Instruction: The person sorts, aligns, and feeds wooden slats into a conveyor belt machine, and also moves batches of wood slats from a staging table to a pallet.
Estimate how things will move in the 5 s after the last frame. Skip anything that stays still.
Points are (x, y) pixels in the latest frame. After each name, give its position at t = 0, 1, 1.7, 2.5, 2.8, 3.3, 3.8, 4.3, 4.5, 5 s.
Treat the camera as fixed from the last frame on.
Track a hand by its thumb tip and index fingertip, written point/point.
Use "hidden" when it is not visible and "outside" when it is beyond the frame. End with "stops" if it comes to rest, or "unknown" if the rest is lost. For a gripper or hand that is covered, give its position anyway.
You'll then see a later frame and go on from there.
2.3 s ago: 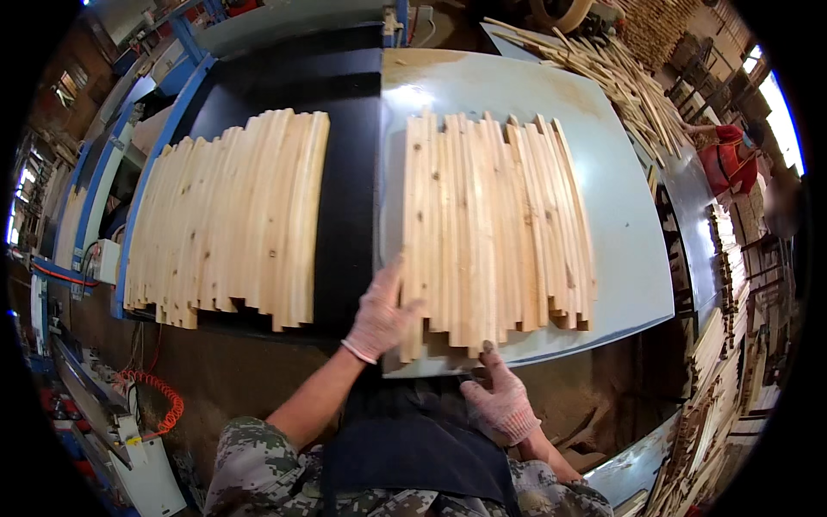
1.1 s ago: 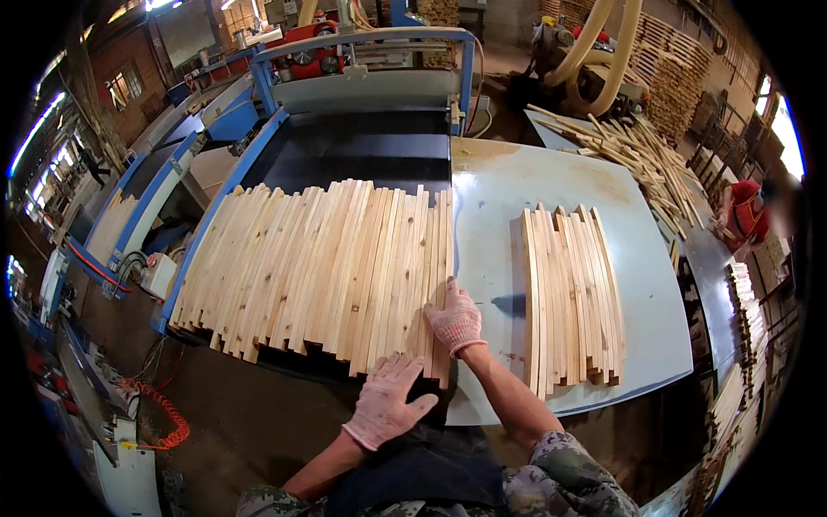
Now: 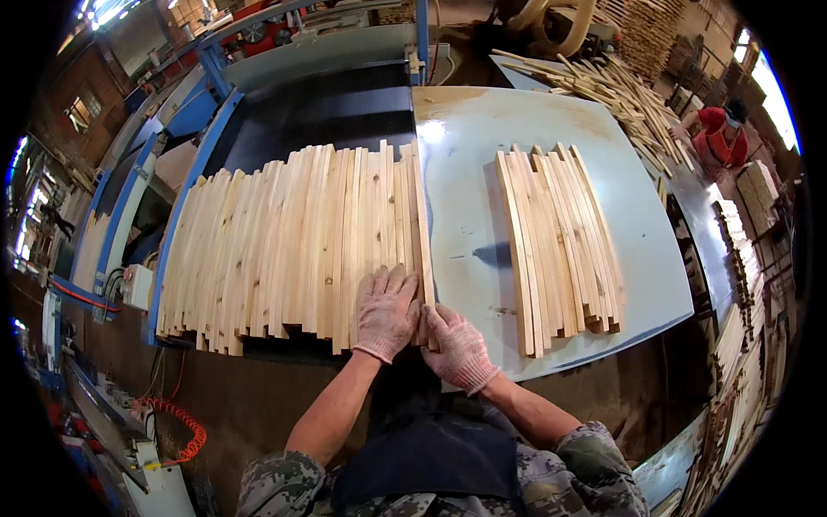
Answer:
batch of pale wooden slats: (384, 246) (387, 239) (367, 98) stops
single wooden slat: hidden hidden hidden hidden hidden hidden (543, 251) (539, 254) (543, 253) (588, 274)
left hand: (417, 300)/(412, 273) (390, 297)/(383, 269) (166, 306)/(142, 300) (152, 289)/(132, 282) (137, 291)/(122, 278) (294, 290)/(298, 267) (473, 217)/(467, 196) (516, 158)/(503, 153) (517, 153)/(502, 149) (560, 137)/(550, 134)
right hand: (424, 350)/(428, 304) (520, 336)/(535, 304) (536, 264)/(544, 230) (540, 267)/(545, 241) (507, 269)/(516, 244) (527, 306)/(545, 278) (565, 344)/(575, 311) (555, 352)/(563, 322) (559, 349)/(568, 320) (569, 400)/(584, 375)

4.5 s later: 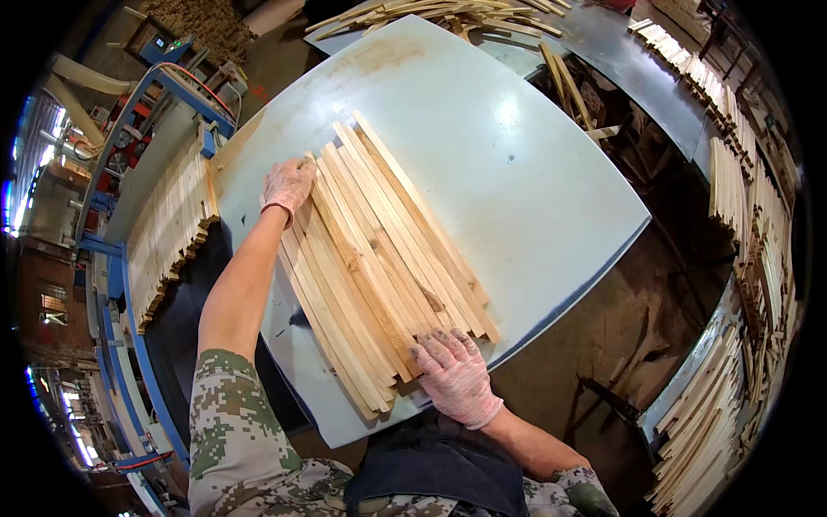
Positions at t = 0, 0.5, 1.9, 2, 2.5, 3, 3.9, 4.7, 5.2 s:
single wooden slat: (362, 277) (357, 331) outside outside outside outside hidden hidden hidden
left hand: (309, 163)/(301, 164) (260, 171)/(267, 161) (572, 516)/(580, 499) (548, 495)/(552, 484) (473, 457)/(467, 450) (503, 453)/(498, 441) (633, 480)/(631, 473) (647, 482)/(640, 475) (644, 491)/(638, 483)
right hand: (429, 375)/(417, 347) (452, 435)/(459, 407) outside outside outside/(533, 514) (514, 514)/(508, 513) (646, 504)/(652, 503) (652, 493)/(664, 485) (648, 490)/(666, 478)

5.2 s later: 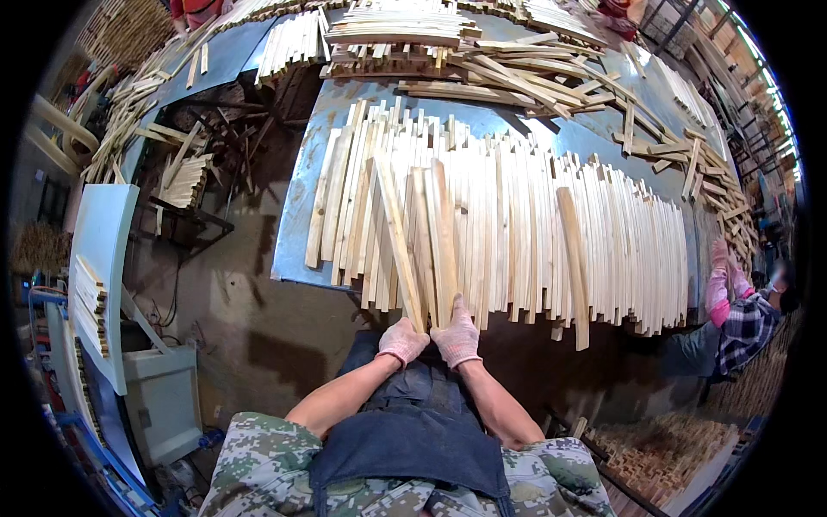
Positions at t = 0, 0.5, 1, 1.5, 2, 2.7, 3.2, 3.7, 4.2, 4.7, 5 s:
small bundle of wooden slats: (424, 243) (414, 245) (417, 246) (417, 246) (417, 246) (415, 245) (411, 234) (397, 295) (380, 499) (380, 493) (397, 497)
tan wooden slat: (575, 265) (575, 265) (575, 265) (570, 253) (510, 260) (437, 237) hidden hidden hidden hidden hidden
left hand: (428, 333)/(408, 329) (413, 341)/(396, 299) (395, 300)/(396, 292) (397, 295)/(387, 291) (398, 295)/(388, 292) (409, 289)/(394, 272) (402, 301)/(402, 294) (314, 294)/(327, 291) (319, 357)/(333, 350) (292, 366)/(299, 359) (277, 365)/(281, 353)
right hand: (434, 328)/(460, 296) (411, 306)/(428, 278) (456, 298)/(456, 294) (570, 300)/(592, 289) (517, 280)/(530, 271) (435, 268)/(442, 257) (401, 257)/(440, 234) (372, 310)/(429, 311) (358, 483)/(378, 509) (358, 484)/(369, 501) (377, 487)/(390, 505)

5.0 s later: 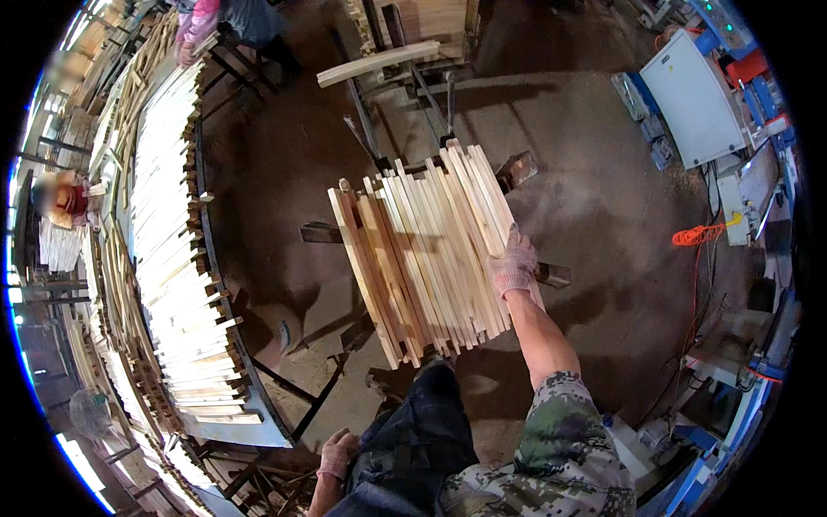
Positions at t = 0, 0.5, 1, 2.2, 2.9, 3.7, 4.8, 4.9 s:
left hand: (351, 434)/(351, 429) (358, 435)/(362, 430) (363, 435)/(365, 434) (323, 429)/(331, 425) (389, 474)/(396, 466) outside outside outside
right hand: (493, 258)/(518, 225) (488, 258)/(508, 235) (439, 276)/(449, 262) (378, 363)/(393, 361) (305, 390)/(303, 385) outside outside outside

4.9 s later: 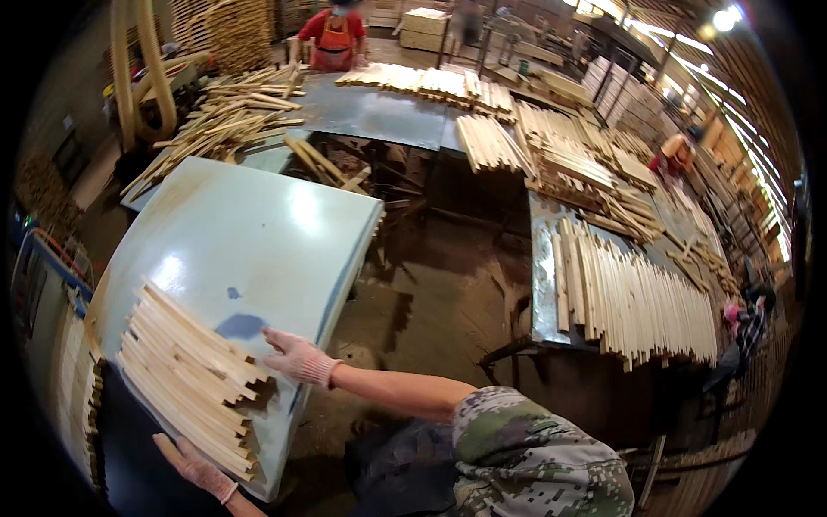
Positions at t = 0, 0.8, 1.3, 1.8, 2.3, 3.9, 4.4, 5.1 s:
wide batch of pale wooden slats: (607, 291) (607, 291) (607, 291) (607, 291) (608, 293) (596, 278) (599, 281) (432, 250)
left hand: (180, 443)/(162, 433) (506, 362)/(498, 357) (540, 321)/(532, 322) (563, 308)/(552, 307) (565, 311)/(556, 306) (567, 282)/(558, 282) (578, 291)/(560, 291) (415, 307)/(399, 311)
right hand: (269, 360)/(267, 332) (541, 408)/(540, 409) (571, 401)/(568, 401) (630, 373)/(626, 380) (626, 369)/(621, 373) (611, 309)/(612, 304) (623, 310)/(619, 301) (497, 235)/(477, 219)

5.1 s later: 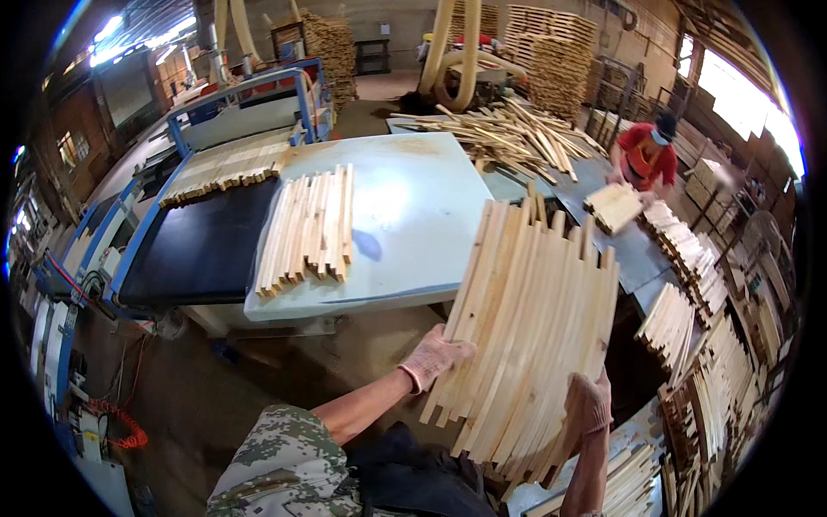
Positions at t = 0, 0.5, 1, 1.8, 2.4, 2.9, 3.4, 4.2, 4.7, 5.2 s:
small batch of wooden slats: (308, 229) (308, 229) (308, 229) (312, 228) (302, 230) (303, 231) (293, 233) (276, 227) hidden hidden
wide batch of pale wooden slats: (530, 336) (435, 263) (415, 211) (397, 205) (380, 197) (385, 201) (391, 208) (382, 210) (256, 198) hidden
left hand: (471, 348)/(463, 342) (397, 278)/(381, 285) (373, 213)/(350, 220) (289, 235)/(268, 231) (292, 235)/(270, 228) (292, 226)/(269, 227) (289, 232)/(263, 230) (320, 217)/(299, 210) (357, 230)/(368, 228) (515, 303)/(521, 308)
right hand: (579, 377)/(584, 355) (485, 269)/(489, 257) (457, 217)/(460, 215) (442, 213)/(461, 218) (452, 216)/(468, 226) (453, 219)/(465, 228) (430, 223)/(444, 230) (424, 231)/(417, 235) (386, 321)/(379, 315) (505, 403)/(502, 402)

